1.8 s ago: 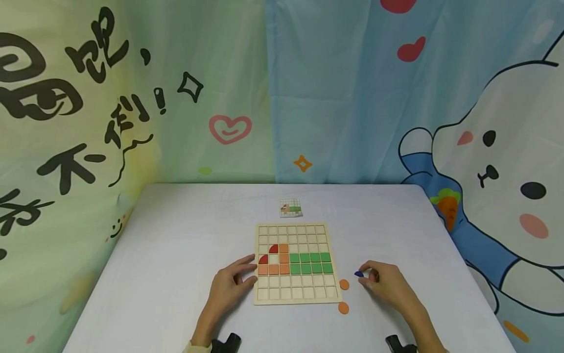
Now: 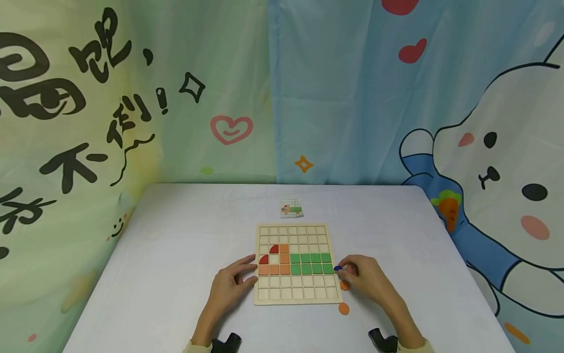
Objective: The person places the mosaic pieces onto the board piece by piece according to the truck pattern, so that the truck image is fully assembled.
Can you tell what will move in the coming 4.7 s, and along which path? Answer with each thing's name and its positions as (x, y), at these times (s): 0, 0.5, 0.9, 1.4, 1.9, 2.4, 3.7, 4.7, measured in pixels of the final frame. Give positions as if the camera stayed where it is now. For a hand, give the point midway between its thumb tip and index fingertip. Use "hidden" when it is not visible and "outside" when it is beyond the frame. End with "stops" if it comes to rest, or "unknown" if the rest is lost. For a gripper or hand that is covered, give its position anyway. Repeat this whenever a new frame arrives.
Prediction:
blue semicircle mosaic piece: (337, 268) (317, 269) (298, 265) (283, 263) (277, 261) stops
right hand: (344, 268) (324, 268) (306, 266) (290, 262) (284, 259) (282, 259) (299, 257) (345, 275)

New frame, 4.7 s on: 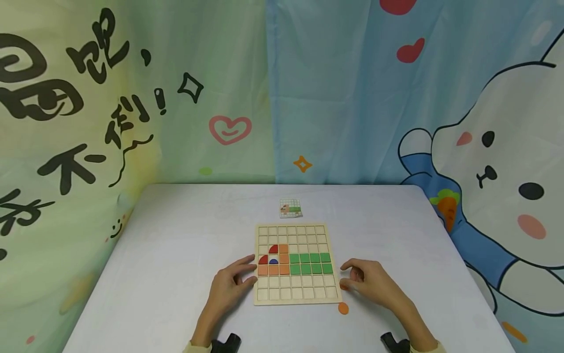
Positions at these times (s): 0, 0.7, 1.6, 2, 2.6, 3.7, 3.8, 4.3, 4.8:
orange round mosaic piece: (344, 285) (344, 285) (344, 284) (344, 284) (335, 281) (319, 279) stops

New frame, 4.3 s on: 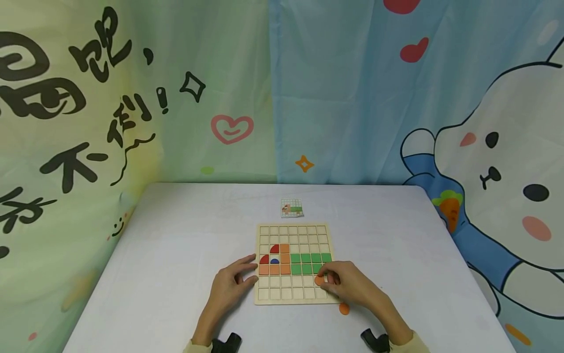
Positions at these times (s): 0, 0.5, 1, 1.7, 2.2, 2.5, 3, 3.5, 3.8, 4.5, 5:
orange round mosaic piece: (345, 309) (345, 309) (345, 309) (345, 309) (345, 308) (345, 308) (346, 307) (332, 302) (320, 296) (295, 285) (281, 282)
right hand: (324, 279) (330, 280) (344, 289) (349, 308) (350, 306) (351, 306) (351, 306) (337, 301) (326, 296) (301, 285) (288, 282)

